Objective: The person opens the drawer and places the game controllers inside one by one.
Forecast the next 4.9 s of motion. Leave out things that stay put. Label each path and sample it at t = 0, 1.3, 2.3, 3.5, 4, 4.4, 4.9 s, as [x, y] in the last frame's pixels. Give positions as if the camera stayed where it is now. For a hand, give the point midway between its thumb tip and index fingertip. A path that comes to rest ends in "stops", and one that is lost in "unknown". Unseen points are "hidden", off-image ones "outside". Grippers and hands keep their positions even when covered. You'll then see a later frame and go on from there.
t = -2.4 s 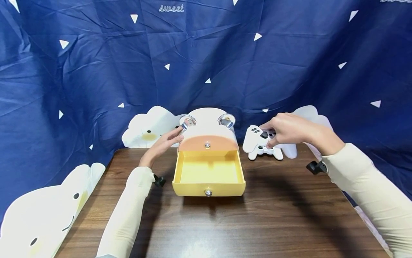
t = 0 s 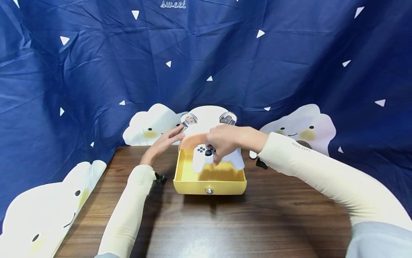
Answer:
white game controller: [218, 156] [209, 166] stops
right hand: [221, 159] [212, 169] [210, 171] [216, 163] [215, 179] [215, 188] [215, 196]

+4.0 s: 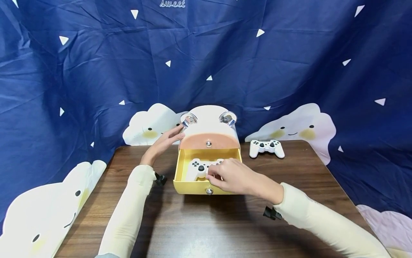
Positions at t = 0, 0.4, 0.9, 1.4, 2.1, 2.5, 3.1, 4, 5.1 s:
yellow drawer: [209, 184] [209, 184] [209, 184] [209, 184] [210, 179] [209, 173] [209, 165] [209, 155] [209, 155]
right hand: [215, 179] [215, 188] [216, 196] [212, 197] [217, 191] [214, 183] [212, 175] [213, 163] [212, 161]

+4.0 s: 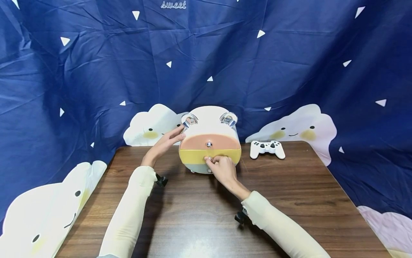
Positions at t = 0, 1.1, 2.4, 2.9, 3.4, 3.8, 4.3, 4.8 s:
right hand: [213, 164] [212, 162] [216, 174] [213, 172] [212, 172] [212, 172] [212, 174] [212, 182]

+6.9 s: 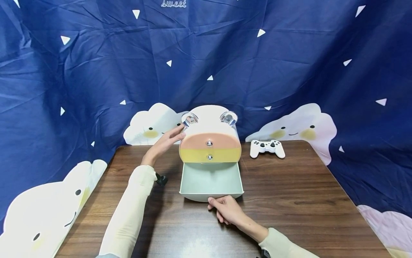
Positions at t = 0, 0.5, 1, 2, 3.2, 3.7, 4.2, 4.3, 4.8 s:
right hand: [213, 205] [214, 205] [225, 202] [264, 148] [268, 142] [268, 148] [270, 153] stops

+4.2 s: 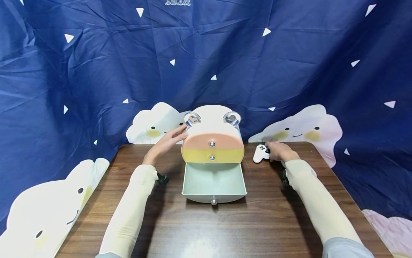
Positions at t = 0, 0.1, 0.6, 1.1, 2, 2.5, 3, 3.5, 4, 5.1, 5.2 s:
white game controller: [270, 152] [270, 152] [271, 152] [271, 152] [274, 150] [274, 150] [273, 150] [271, 151] [266, 153] [254, 159] [251, 159]
right hand: [273, 154] [274, 155] [273, 156] [273, 155] [275, 152] [274, 151] [272, 152] [269, 152] [266, 157] [254, 164] [252, 164]

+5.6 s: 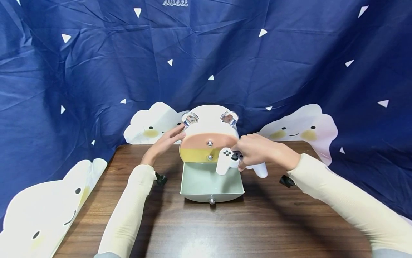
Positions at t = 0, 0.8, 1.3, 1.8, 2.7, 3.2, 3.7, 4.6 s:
white game controller: [241, 160] [228, 165] [220, 170] [215, 175] [213, 179] stops
right hand: [244, 165] [232, 169] [224, 173] [218, 178] [216, 182] [215, 181] [216, 178] [223, 177]

